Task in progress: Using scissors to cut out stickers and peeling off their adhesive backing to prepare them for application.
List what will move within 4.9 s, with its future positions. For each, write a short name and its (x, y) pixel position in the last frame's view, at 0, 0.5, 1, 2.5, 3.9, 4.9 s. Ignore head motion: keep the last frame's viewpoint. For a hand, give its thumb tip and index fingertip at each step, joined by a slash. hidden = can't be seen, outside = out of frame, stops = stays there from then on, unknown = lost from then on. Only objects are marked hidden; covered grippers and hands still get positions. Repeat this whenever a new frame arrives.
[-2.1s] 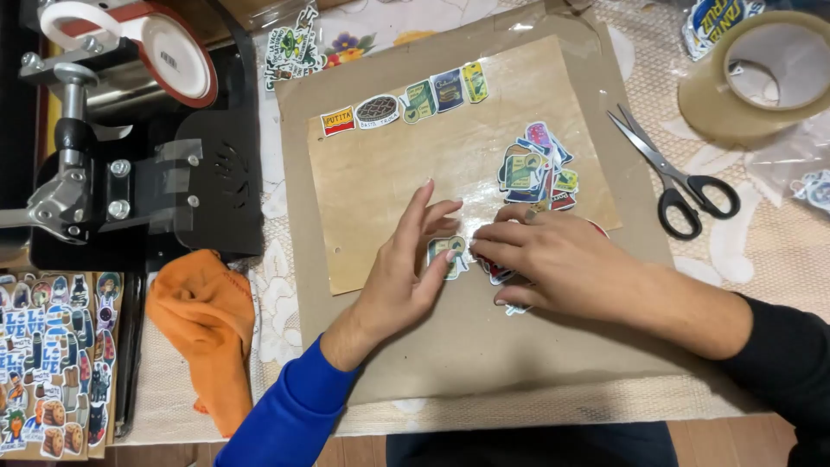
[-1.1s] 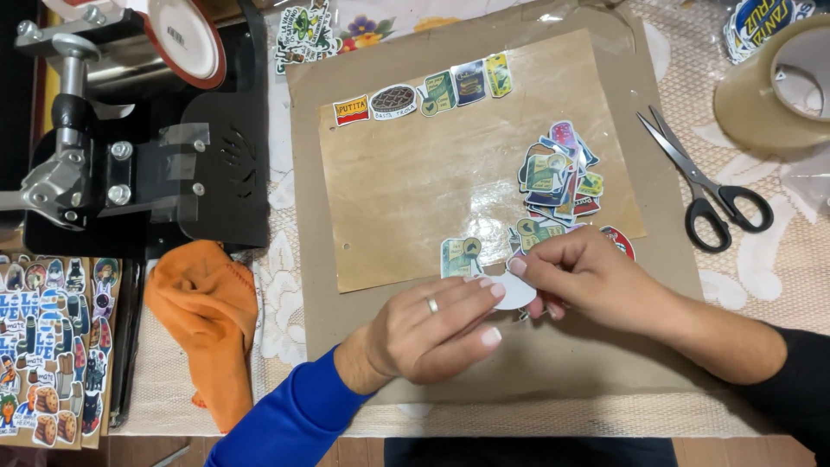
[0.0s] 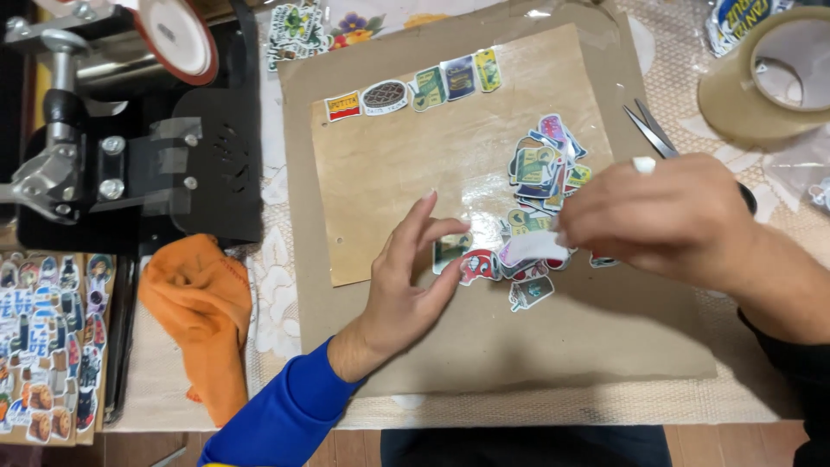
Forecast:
black-handled scissors: (661, 145) (661, 145) (661, 145) (661, 145) (690, 173) (690, 177)
blue Anti Social sticker: (534, 248) (536, 287) (528, 310) (520, 64) stops
left hand: (464, 258)/(428, 197) (514, 300)/(476, 328) (496, 379)/(501, 371) (457, 206)/(406, 146) (461, 201)/(464, 189) (493, 234)/(496, 220)
right hand: (584, 244)/(571, 237) (598, 304)/(567, 294) (591, 333)/(565, 320) (531, 42)/(523, 17) (690, 195)/(690, 163) (701, 215)/(696, 169)

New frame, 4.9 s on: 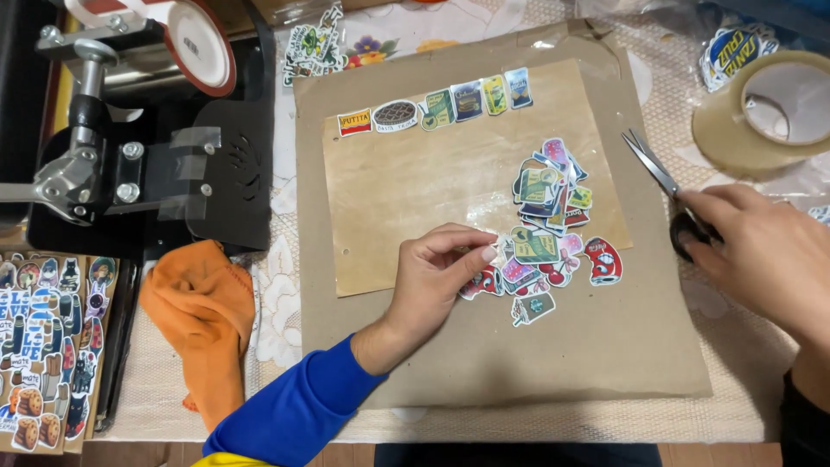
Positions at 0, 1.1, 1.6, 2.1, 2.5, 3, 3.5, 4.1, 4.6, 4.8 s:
black-handled scissors: (680, 205) (589, 302) (587, 297) (604, 326) (631, 327) (656, 191) stops
red cola can sticker: (602, 261) (602, 261) (602, 261) (602, 261) (602, 261) (602, 261) (610, 271) (587, 319) (578, 319) (577, 319)
left hand: (492, 253)/(495, 239) (540, 265)/(550, 245) (540, 261)/(547, 242) (527, 253)/(518, 176) (529, 247)/(514, 174) (462, 225)/(445, 166) (427, 229)/(410, 186) (546, 338)/(550, 336) (559, 355)/(569, 348) (562, 350)/(569, 342)
right hand: (689, 241)/(684, 197) (553, 348)/(563, 296) (554, 341)/(568, 295) (613, 394)/(572, 349) (651, 394)/(591, 350) (671, 223)/(664, 190) (606, 275)/(603, 257) (620, 364)/(595, 354) (612, 373)/(590, 360) (614, 373)/(589, 361)

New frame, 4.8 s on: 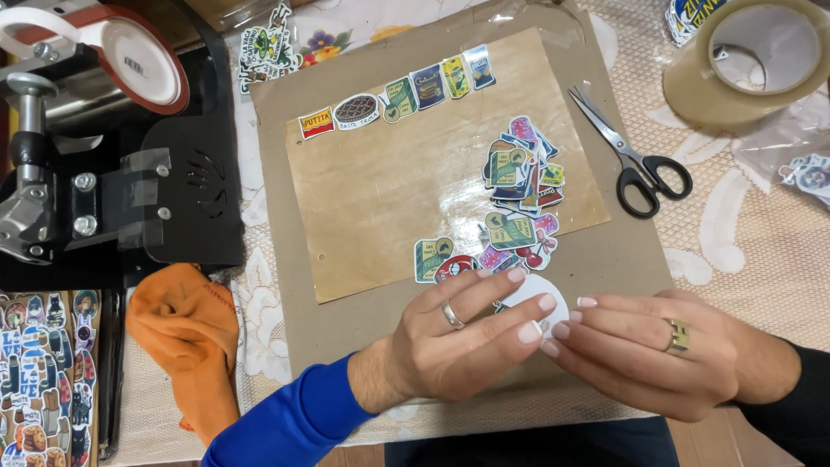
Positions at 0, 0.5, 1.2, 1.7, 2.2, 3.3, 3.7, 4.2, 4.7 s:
red cola can sticker: (537, 302) (530, 298) (507, 71) (503, 58) stops
green packet sticker: (510, 230) (510, 230) (510, 230) (510, 230) (510, 230) (510, 230) (505, 234) (507, 234) (546, 232)
left hand: (526, 335)/(526, 329) (494, 298)/(439, 261) (411, 198)/(347, 137) (398, 190)/(351, 144) (399, 191)/(353, 144) (422, 194)/(418, 178) (450, 226)/(445, 180) (489, 260)/(519, 245) (469, 241)/(439, 181)
right hand: (584, 353)/(557, 343) (556, 298)/(562, 298) (517, 60)/(520, 51) (506, 43)/(526, 20) (506, 52)/(521, 27) (523, 220)/(520, 212) (522, 253)/(513, 233) (530, 260)/(514, 239) (542, 219)/(538, 217)

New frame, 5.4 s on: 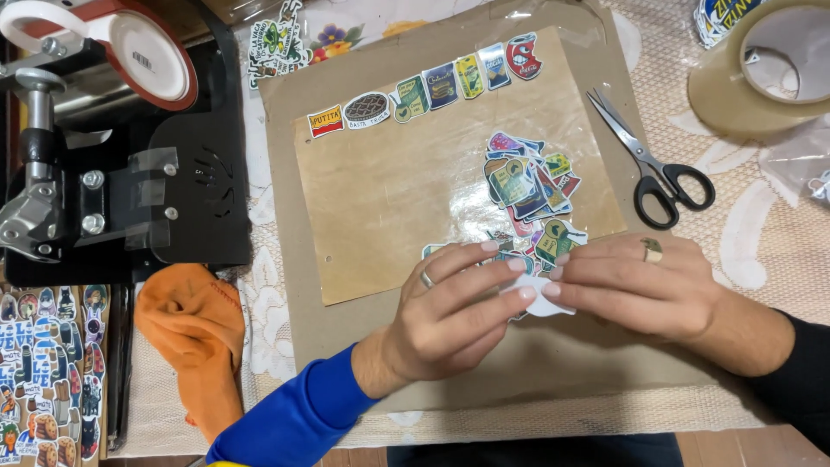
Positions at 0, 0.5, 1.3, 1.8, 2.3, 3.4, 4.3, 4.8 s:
pink drink cup sticker: (538, 296) (553, 330) (549, 322) (545, 49) (545, 45) (549, 42) (550, 40) (556, 52)
glossy tan backing sheet: (451, 165) (451, 165) (451, 165) (451, 165) (451, 165) (451, 165) (448, 177) (446, 186)
left hand: (500, 299)/(526, 293) (521, 326)/(533, 326) (512, 327)/(526, 316) (491, 260)/(453, 186) (485, 254)/(453, 184) (470, 220)/(452, 152) (498, 43)/(522, 41) (503, 44)/(521, 47)
right hand: (562, 293)/(551, 285) (570, 316)/(559, 312) (592, 309)/(555, 309) (557, 38)/outside (555, 36)/outside (547, 49)/(552, 30) (543, 59)/(550, 14) (547, 77)/(531, 48)

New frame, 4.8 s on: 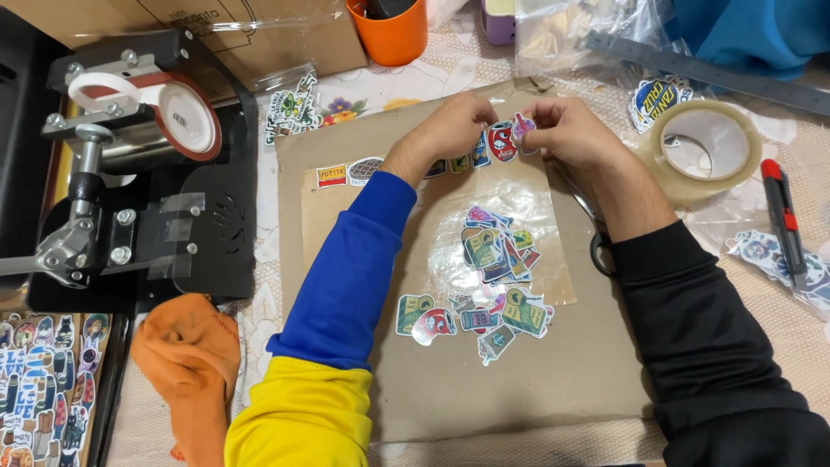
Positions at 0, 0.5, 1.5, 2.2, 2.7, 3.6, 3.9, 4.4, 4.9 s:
pink drink cup sticker: (524, 132) (525, 148) (518, 141) (504, 151) (508, 143) stops
left hand: (484, 121)/(498, 124) (480, 128)/(500, 138) (492, 119)/(500, 106) (490, 87)/(491, 86) (540, 66)/(548, 52) (505, 79)/(506, 22) (512, 72)/outside (468, 75)/(423, 14) (356, 226)/(308, 187)
right hand: (519, 149)/(506, 126) (512, 165)/(503, 147) (508, 153)/(494, 134) (505, 158)/(493, 142) (547, 62)/(535, 57) (520, 86)/(528, 9) (655, 52)/outside (659, 128)/(682, 115) (727, 131)/(725, 105)

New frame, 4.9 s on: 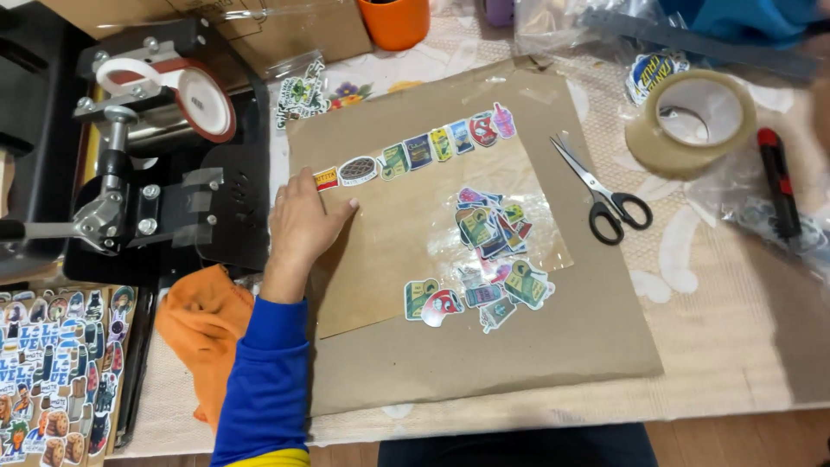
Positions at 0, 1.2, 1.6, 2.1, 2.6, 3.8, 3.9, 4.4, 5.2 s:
pink drink cup sticker: (503, 122) (511, 117) (510, 116) (513, 129) (521, 116) (510, 125) (510, 125) (504, 128) (506, 118)
left hand: (357, 207)/(311, 170) (463, 129)/(457, 85) (495, 116)/(503, 123) (496, 116)/(497, 123) (490, 111)/(490, 120) (488, 114)/(508, 118) (489, 115)/(509, 119) (501, 108)/(495, 125) (462, 77)/(473, 77)
right hand: (711, 106)/(708, 81) (503, 125)/(511, 101) (504, 119)/(498, 96) (505, 125)/(519, 120) (516, 117)/(525, 111) (503, 127)/(531, 85) (502, 128)/(530, 85) (495, 126)/(509, 91) (497, 123)/(500, 129)

